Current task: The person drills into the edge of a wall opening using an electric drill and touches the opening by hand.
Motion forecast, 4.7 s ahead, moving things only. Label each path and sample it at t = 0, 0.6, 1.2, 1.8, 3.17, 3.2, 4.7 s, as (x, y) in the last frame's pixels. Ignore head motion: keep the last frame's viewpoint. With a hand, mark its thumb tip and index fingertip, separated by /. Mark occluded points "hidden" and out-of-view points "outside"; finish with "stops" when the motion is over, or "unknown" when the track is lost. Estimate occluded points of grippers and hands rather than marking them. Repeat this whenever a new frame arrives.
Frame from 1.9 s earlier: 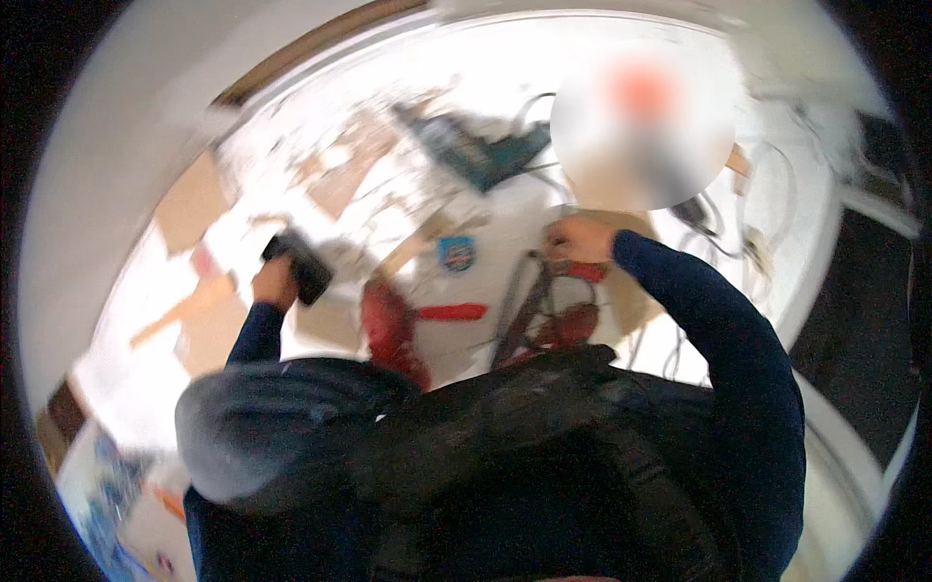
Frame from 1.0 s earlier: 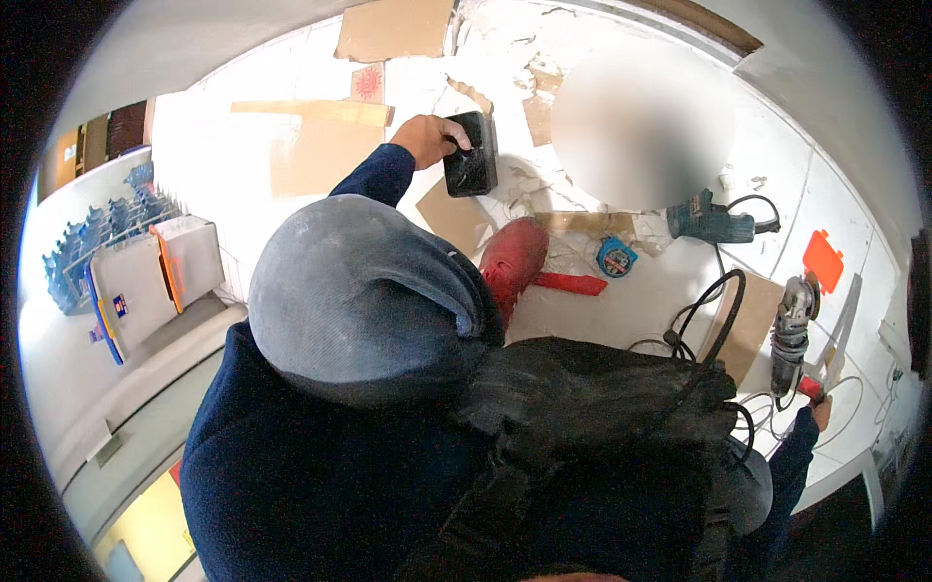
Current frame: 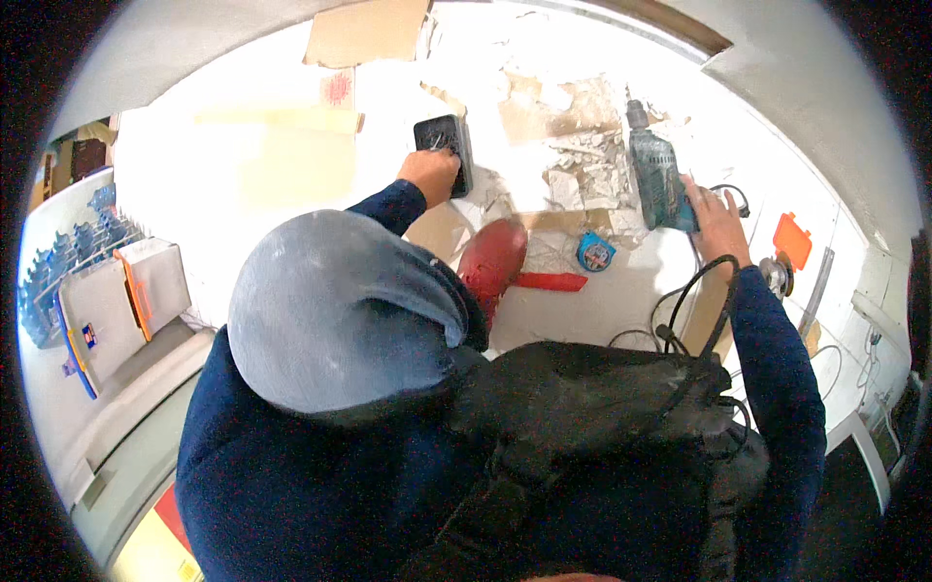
teal electric drill: (660, 180) (680, 202) (773, 215) (785, 251) (753, 258) (753, 255) (738, 167)
small dark screw: hidden hidden hidden hidden (710, 122) (711, 121) (714, 82)
left hand: (448, 175)/(444, 170) (472, 132)/(472, 123) (687, 104)/(690, 106) (745, 169)/(761, 181) (702, 101)/(709, 107) (705, 101)/(711, 107) (710, 99)/(714, 96)
right hand: (704, 227)/(688, 176) (714, 227)/(709, 189) (733, 253)/(754, 224) (734, 282)/(788, 239) (718, 283)/(742, 236) (720, 281)/(744, 233) (716, 216)/(728, 166)

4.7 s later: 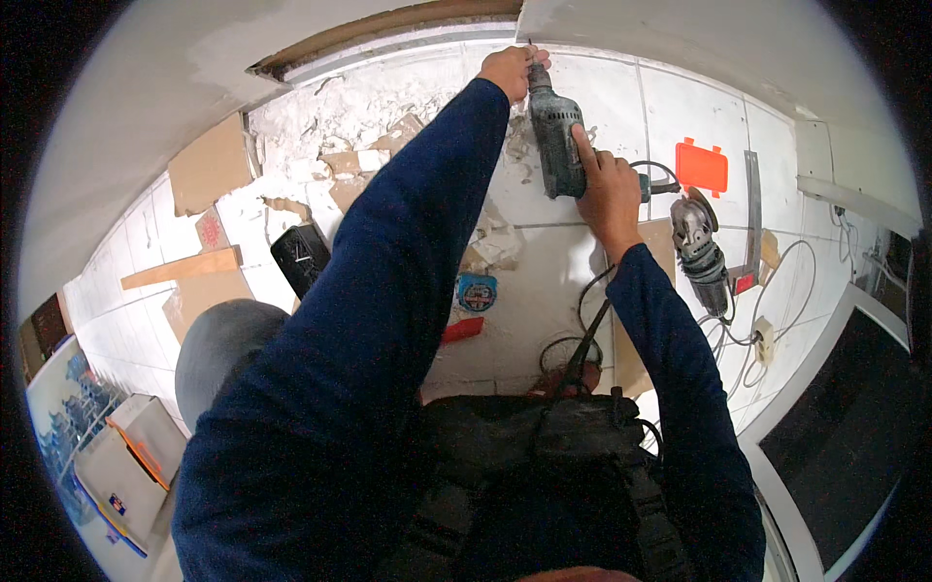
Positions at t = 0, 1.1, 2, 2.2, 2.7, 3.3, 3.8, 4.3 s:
teal electric drill: (559, 143) (543, 124) (542, 121) (542, 120) (542, 113) (542, 113) (544, 111) (557, 145)
left hand: (537, 65)/(542, 58) (555, 117)/(542, 141) (551, 109)/(540, 139) (552, 109)/(538, 136) (549, 101)/(541, 131) (550, 102)/(543, 132) (552, 103)/(544, 135) (384, 116)/(374, 114)
right hand: (593, 185)/(576, 130) (575, 178)/(569, 120) (580, 172)/(567, 118) (581, 171)/(567, 117) (580, 160)/(565, 110) (580, 160)/(565, 110) (581, 160)/(565, 111) (599, 183)/(577, 132)

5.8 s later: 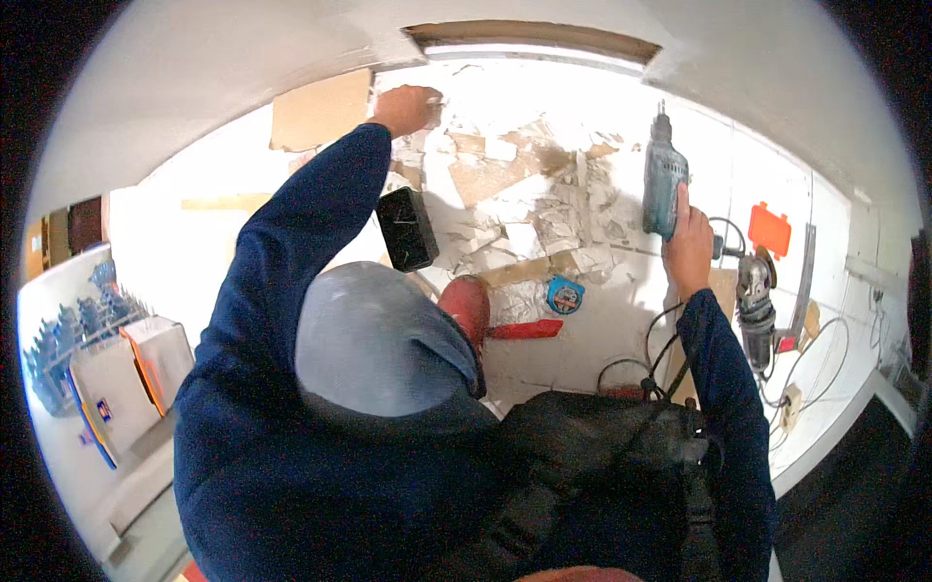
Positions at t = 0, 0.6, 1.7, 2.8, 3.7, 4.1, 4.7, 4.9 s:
left hand: (436, 107)/(440, 97) (430, 79)/(422, 74) (435, 56)/(433, 57) (475, 70)/(467, 63) (643, 71)/(639, 76) (629, 65)/(626, 69) (509, 91)/(503, 95) (400, 149)/(397, 150)
right hand: (680, 230)/(684, 185) (677, 235)/(688, 183) (676, 232)/(688, 182) (676, 234)/(683, 189) (667, 228)/(672, 189) (676, 232)/(678, 189) (699, 220)/(697, 185) (700, 210)/(691, 182)

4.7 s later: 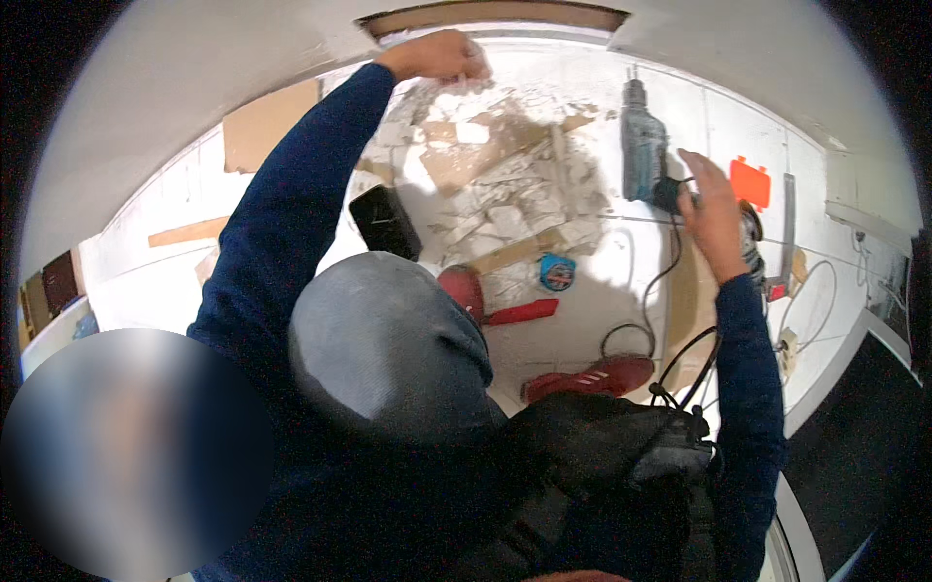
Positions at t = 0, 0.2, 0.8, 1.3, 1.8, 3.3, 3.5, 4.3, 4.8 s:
small dark screw: hidden hidden hidden hidden (551, 97) (598, 121) hidden hidden hidden
left hand: (483, 70)/(476, 74) (373, 141)/(370, 142) (391, 210)/(385, 203) (389, 198)/(384, 198) (544, 82)/(525, 106) (493, 3)/(509, 0) (502, 5)/outside outside (520, 8)/(515, 6)
right hand: (689, 188)/(685, 154) (689, 178)/(678, 151) (548, 193)/(530, 177) (495, 190)/(491, 180) (567, 107)/(558, 105) (614, 127)/(603, 123) (620, 130)/(610, 125) (622, 135)/(611, 128) (632, 145)/(619, 139)

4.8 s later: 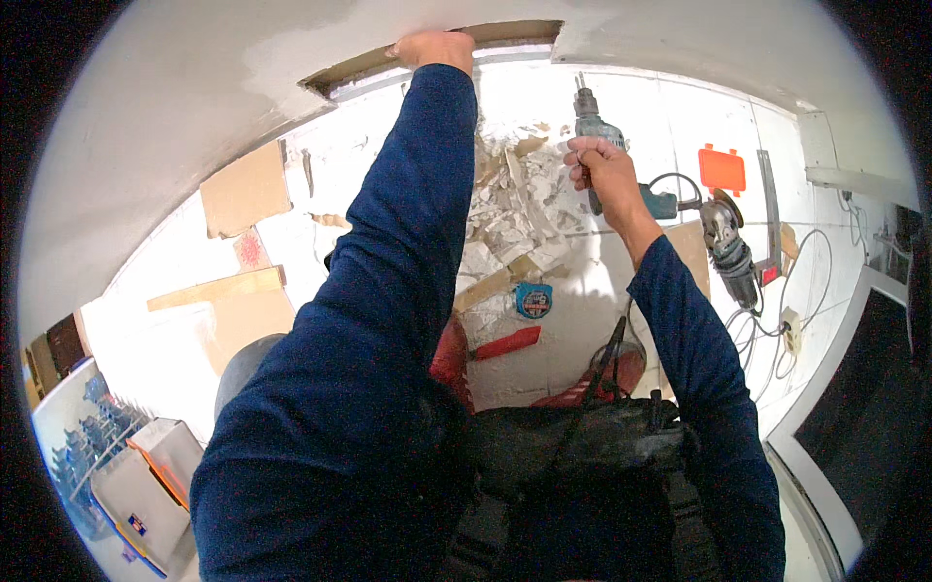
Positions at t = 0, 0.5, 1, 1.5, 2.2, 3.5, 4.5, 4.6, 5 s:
left hand: (448, 36)/(444, 35) (395, 28)/(415, 18) (379, 47)/(420, 14) (390, 25)/outside (408, 30)/(428, 2) (405, 27)/(418, 11) (414, 22)/outside (414, 21)/outside (413, 16)/outside
right hand: (582, 151)/(569, 148) (566, 70)/(552, 57) (527, 24)/(538, 35) (503, 18)/(512, 25) (588, 50)/(583, 45) (547, 24)/(532, 22) (561, 38)/(551, 35) (566, 40)/(558, 38) (575, 34)/(580, 41)

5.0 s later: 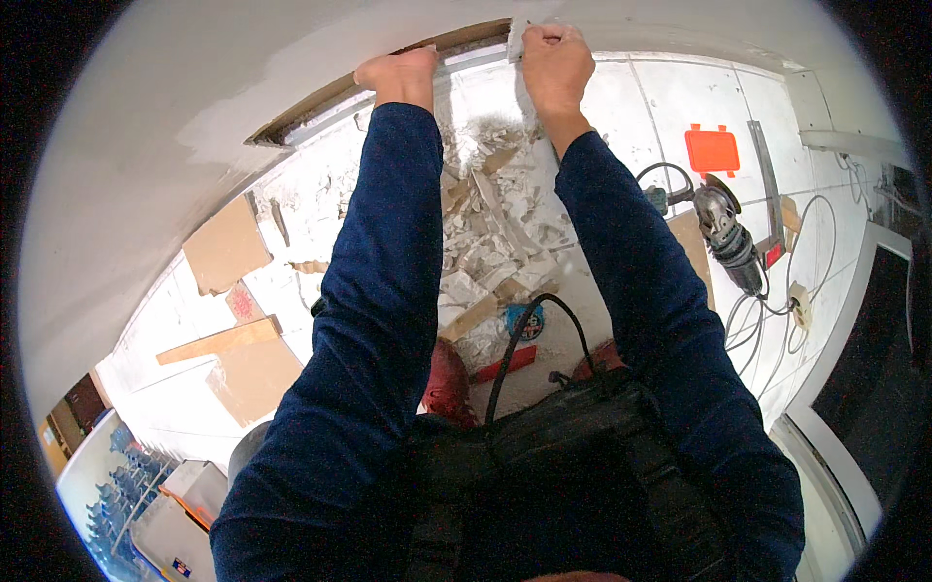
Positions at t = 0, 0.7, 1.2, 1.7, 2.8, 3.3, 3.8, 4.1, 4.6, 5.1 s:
teal electric drill: (654, 199) (654, 199) (654, 199) (654, 199) (654, 199) (654, 199) (654, 199) (654, 199) (577, 163) (579, 166)
left hand: (355, 38)/(372, 6) (353, 43)/(370, 10) (355, 41)/(373, 11) (351, 45)/(369, 18) (359, 64)/(393, 26) (357, 63)/(410, 23) (357, 63)/(400, 13) (371, 54)/(414, 9) (355, 56)/(396, 11) (358, 57)/(398, 13)
right hand: (533, 28)/(540, 34) (536, 24)/(544, 30) (534, 25)/(543, 30) (536, 13)/(527, 25) (488, 12)/(477, 16) (544, 35)/(558, 39) (533, 21)/(536, 30) (562, 32)/(555, 43) (580, 225)/(609, 140) (615, 202)/(589, 148)

